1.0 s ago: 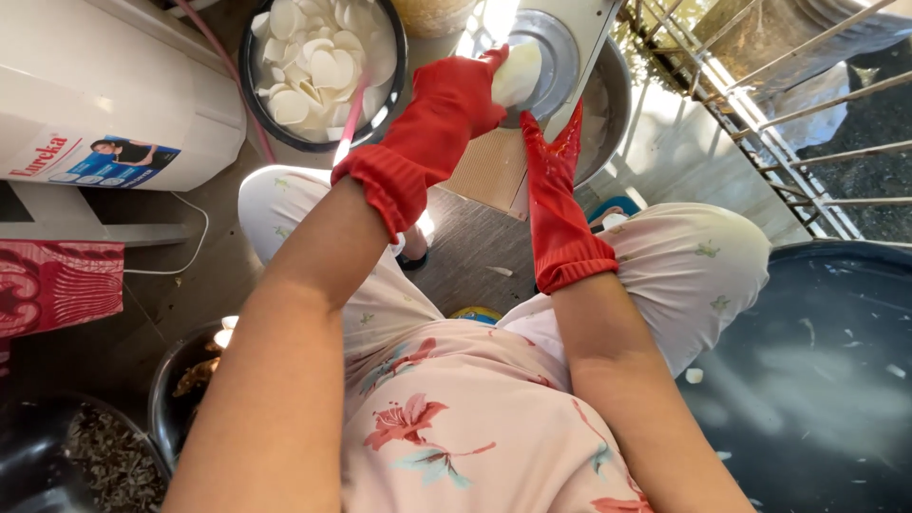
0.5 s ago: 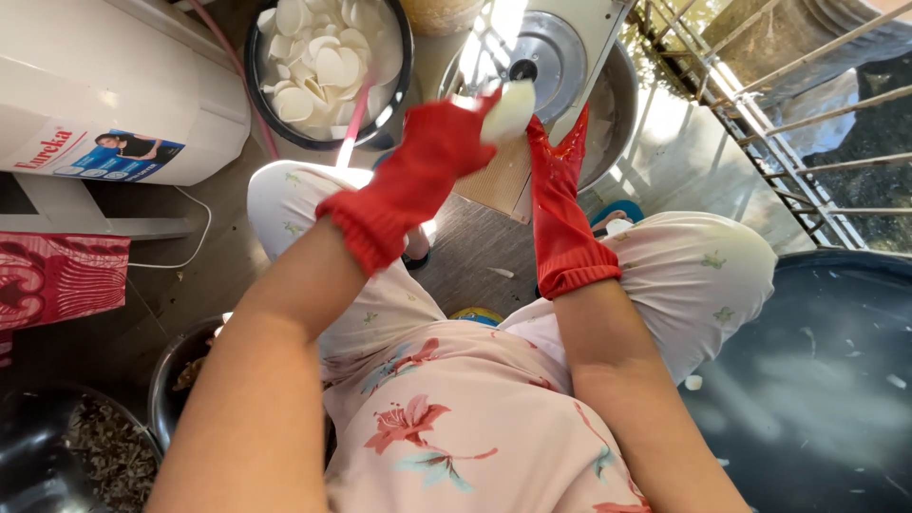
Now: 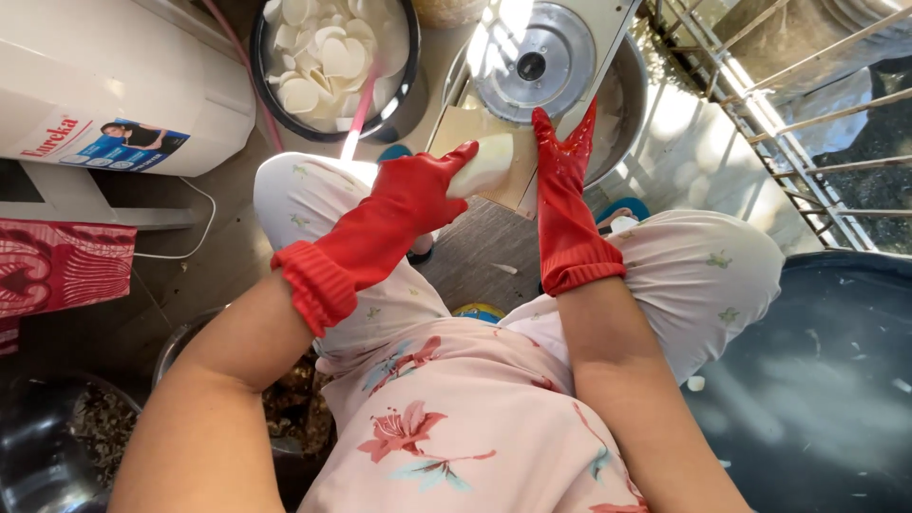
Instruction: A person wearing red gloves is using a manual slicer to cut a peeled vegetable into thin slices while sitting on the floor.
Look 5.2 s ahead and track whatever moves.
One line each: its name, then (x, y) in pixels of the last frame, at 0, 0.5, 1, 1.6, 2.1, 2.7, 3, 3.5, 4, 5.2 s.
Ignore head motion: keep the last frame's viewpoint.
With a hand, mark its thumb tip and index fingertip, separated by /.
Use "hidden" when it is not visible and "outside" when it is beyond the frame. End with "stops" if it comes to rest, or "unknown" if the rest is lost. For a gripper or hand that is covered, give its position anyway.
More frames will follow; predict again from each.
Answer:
peeled white root vegetable: (483, 165) (499, 139) (522, 79) (521, 69) (506, 112) (501, 129) (515, 98) (526, 68) (507, 112) (503, 125)
left hand: (469, 208)/(473, 141) (483, 174)/(492, 109) (511, 116)/(508, 49) (514, 103)/(507, 41) (497, 142)/(497, 88) (485, 159)/(495, 104) (509, 134)/(504, 73) (520, 100)/(511, 40) (495, 144)/(496, 92) (454, 132)/(521, 100)
right hand: (537, 110)/(594, 89) (535, 113)/(594, 91) (535, 113)/(589, 89) (536, 111)/(594, 92) (532, 112)/(587, 87) (537, 100)/(596, 90) (535, 111)/(592, 88) (538, 111)/(594, 87) (539, 92)/(597, 87) (499, 143)/(522, 87)

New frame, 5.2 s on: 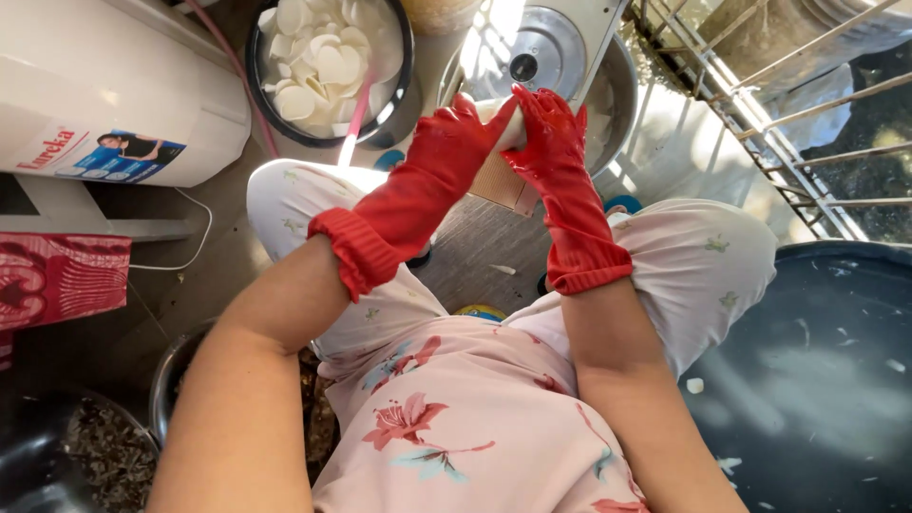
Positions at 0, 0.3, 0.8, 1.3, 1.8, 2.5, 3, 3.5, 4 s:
peeled white root vegetable: (499, 124) (493, 144) (496, 154) (474, 164) (488, 175) (477, 185) (471, 170) (471, 168) (481, 168)
left hand: (451, 132)/(516, 98) (508, 178)/(488, 111) (495, 186)/(483, 125) (470, 200)/(444, 152) (480, 218)/(451, 152) (486, 241)/(455, 158) (466, 226)/(479, 170) (479, 221)/(478, 149) (487, 213)/(489, 145)
right hand: (495, 143)/(516, 87) (497, 175)/(510, 103) (497, 176)/(514, 110) (501, 176)/(517, 128) (524, 169)/(513, 114) (501, 141)/(500, 120) (501, 152)/(502, 133) (491, 147)/(484, 121) (487, 169)/(486, 135)

